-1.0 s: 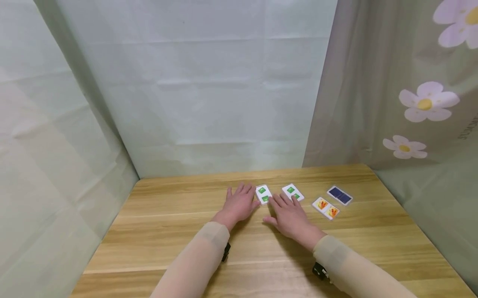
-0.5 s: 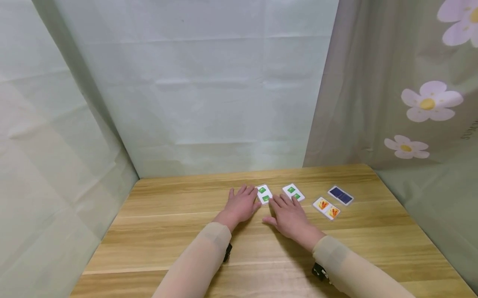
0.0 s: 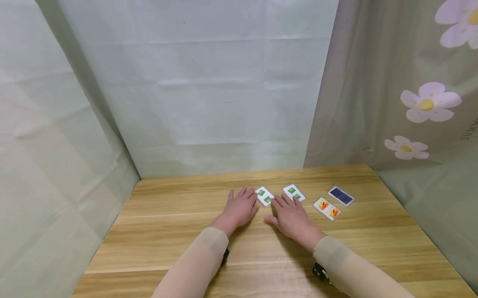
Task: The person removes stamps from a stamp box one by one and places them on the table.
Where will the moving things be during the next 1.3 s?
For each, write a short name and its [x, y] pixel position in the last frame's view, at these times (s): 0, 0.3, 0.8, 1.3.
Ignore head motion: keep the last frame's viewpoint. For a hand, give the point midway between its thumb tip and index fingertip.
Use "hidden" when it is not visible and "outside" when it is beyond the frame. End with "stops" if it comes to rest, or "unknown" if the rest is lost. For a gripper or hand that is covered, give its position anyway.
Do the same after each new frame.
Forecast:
white stamp box base: [265, 196] [265, 198] [264, 201] [262, 207]
clear plastic box lid: [265, 196] [265, 198] [264, 200] [262, 207]
green stamp: [261, 192] [260, 195] [259, 199] [257, 206]
left hand: [249, 200] [249, 205] [249, 211] [249, 222]

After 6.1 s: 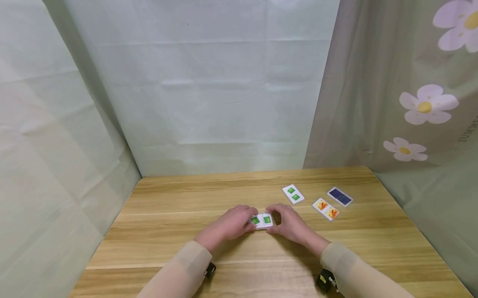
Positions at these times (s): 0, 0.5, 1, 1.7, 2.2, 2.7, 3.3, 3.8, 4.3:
clear plastic box lid: [261, 219] [259, 218] [250, 212] [229, 203] [220, 199] [215, 197] stops
left hand: [248, 222] [248, 220] [235, 215] [215, 203] [207, 199] [202, 197] [202, 198] [209, 197] [227, 209]

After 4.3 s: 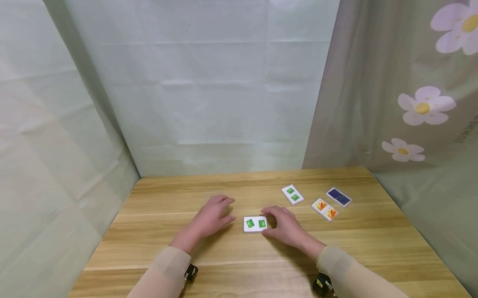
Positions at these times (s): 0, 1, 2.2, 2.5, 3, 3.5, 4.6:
green stamp: [262, 223] [262, 223] [262, 223] [260, 224] [260, 223] [260, 220] [255, 204]
left hand: [226, 209] [238, 226] stops
right hand: [254, 224] [251, 225] [252, 222] [252, 223] [251, 223] [251, 222] [249, 201]

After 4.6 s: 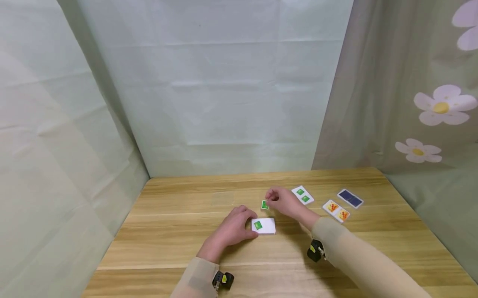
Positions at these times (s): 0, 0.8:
green stamp: [265, 205] [261, 196]
right hand: [259, 202] [253, 194]

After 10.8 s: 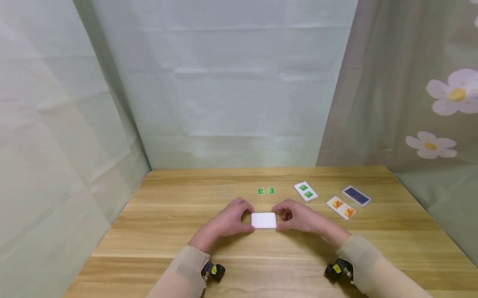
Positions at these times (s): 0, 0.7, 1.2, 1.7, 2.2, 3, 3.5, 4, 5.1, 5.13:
left hand: [246, 223] [247, 223] [245, 218] [236, 208] [219, 196] [214, 189] stops

